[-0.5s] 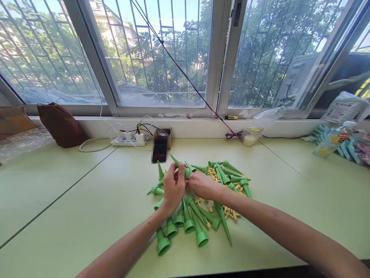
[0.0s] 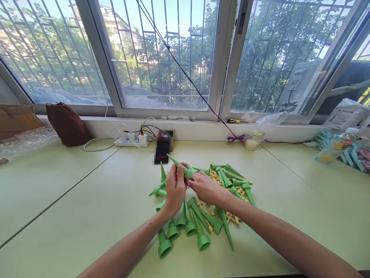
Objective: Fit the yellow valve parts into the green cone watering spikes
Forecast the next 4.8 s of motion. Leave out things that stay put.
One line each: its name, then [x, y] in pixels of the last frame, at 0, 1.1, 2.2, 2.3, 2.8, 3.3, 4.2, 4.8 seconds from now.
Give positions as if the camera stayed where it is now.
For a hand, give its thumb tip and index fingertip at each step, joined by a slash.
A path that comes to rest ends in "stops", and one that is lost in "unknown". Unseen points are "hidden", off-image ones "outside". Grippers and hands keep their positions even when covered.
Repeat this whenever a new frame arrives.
green cone watering spike: [182, 168] [190, 170] [196, 174] [197, 175] [195, 176] [194, 175] [197, 181] [195, 176]
left hand: [183, 165]/[186, 168] [197, 169]/[193, 171] [202, 176]/[195, 181] [204, 178]/[197, 181] [202, 177]/[200, 176] [199, 176]/[198, 176] [202, 181]/[201, 183] [199, 176]/[199, 178]
right hand: [193, 185]/[190, 188] [203, 186]/[202, 187] [207, 181]/[204, 181] [207, 181]/[204, 182] [205, 182]/[204, 184] [204, 183]/[205, 185] [205, 182]/[205, 188] [202, 181]/[199, 178]

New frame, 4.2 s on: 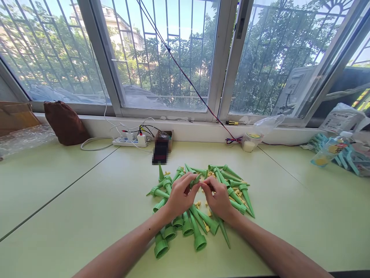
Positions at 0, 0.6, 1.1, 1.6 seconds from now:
right hand: [202, 183]/[203, 189] [200, 182]/[197, 179] [200, 184]/[199, 192] [201, 185]/[203, 196]

